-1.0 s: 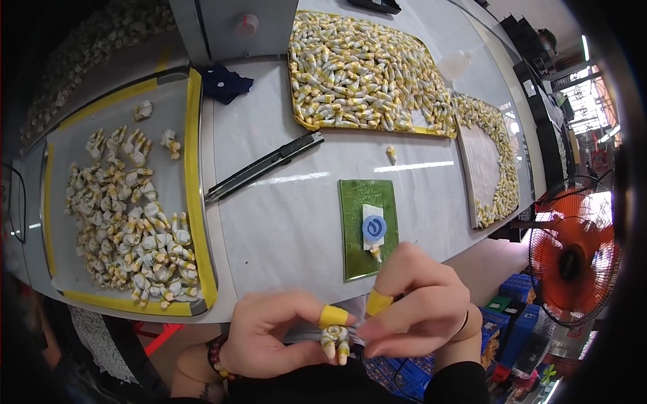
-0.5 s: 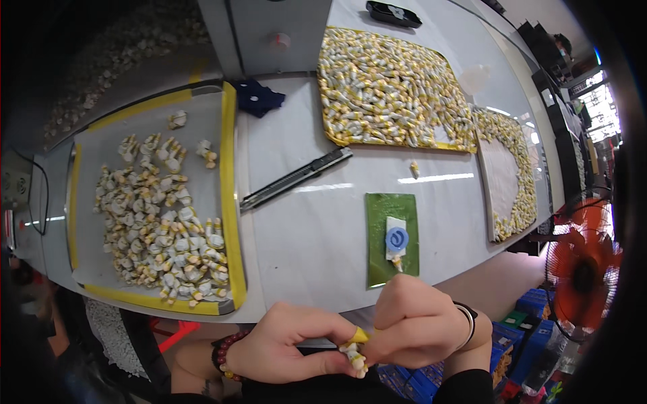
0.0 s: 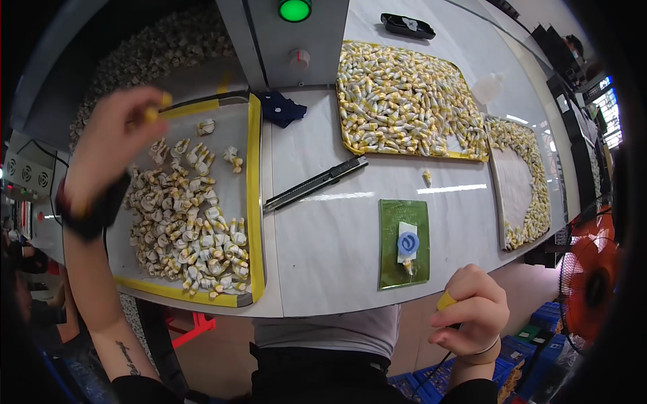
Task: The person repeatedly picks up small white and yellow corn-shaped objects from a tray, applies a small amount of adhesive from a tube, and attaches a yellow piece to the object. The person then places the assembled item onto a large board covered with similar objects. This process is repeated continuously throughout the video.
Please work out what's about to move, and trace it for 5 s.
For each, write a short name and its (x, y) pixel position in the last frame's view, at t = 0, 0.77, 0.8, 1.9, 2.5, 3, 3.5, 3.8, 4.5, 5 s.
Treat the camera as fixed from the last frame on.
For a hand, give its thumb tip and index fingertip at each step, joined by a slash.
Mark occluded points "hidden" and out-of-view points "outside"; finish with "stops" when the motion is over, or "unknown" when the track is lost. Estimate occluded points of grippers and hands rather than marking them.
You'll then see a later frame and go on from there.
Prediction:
white figurine body: hidden (321, 376) (320, 381) (330, 322) (355, 344) (364, 354) (331, 331) (331, 330) (332, 334) (328, 329)
white and yellow corn-shaped leg piece: hidden (440, 148) (431, 141) (414, 246) (359, 329) (347, 333) (337, 336) stops
white and yellow corn-shaped leg piece: hidden hidden hidden hidden hidden hidden hidden (531, 182) (414, 244) (398, 290)
left hand: (162, 131)/(157, 104) (293, 390)/(323, 364) (317, 394)/(343, 373) (318, 328)/(344, 314) (348, 327)/(373, 345) (354, 346)/(380, 348) (315, 337)/(346, 323) (321, 337)/(343, 325) (317, 348)/(340, 322) (319, 348)/(337, 314)
right hand: (418, 341)/(429, 319) (445, 142)/(442, 135) (442, 141)/(438, 135) (437, 259)/(425, 246) (384, 327)/(379, 316) (383, 331)/(375, 332) (535, 186)/(536, 175) (533, 181)/(535, 178) (425, 253)/(427, 246) (428, 256)/(425, 251)

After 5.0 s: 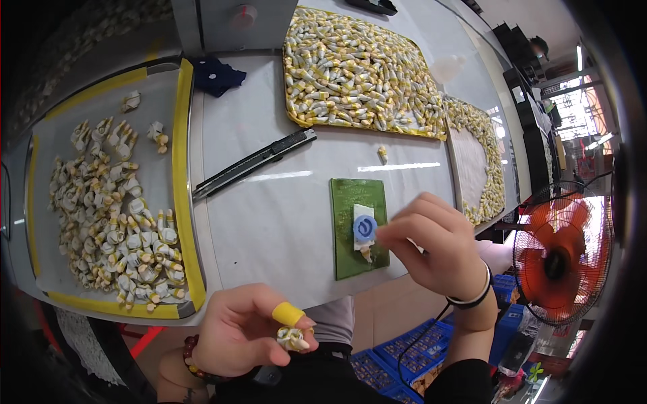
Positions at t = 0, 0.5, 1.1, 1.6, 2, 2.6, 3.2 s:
white figurine body: (289, 337) (324, 361) (338, 365) (327, 341) (322, 346) (334, 356) (330, 358)
white and yellow corn-shaped leg piece: (300, 344) (344, 371) (352, 374) (340, 361) (329, 338) (348, 367) (335, 369)
white and yellow corn-shaped leg piece: (363, 283) (344, 352) (346, 357) (344, 345) (341, 352) (352, 375) (340, 376)
left hand: (284, 362)/(296, 318) (326, 371)/(327, 345) (337, 369)/(326, 352) (329, 348)/(318, 332) (312, 370)/(324, 328) (333, 371)/(331, 341) (327, 374)/(326, 342)
right hand: (391, 242)/(389, 236) (348, 350)/(363, 346) (349, 360)/(364, 355) (340, 353)/(360, 347) (353, 352)/(348, 333) (350, 353)/(351, 347) (344, 356)/(349, 349)

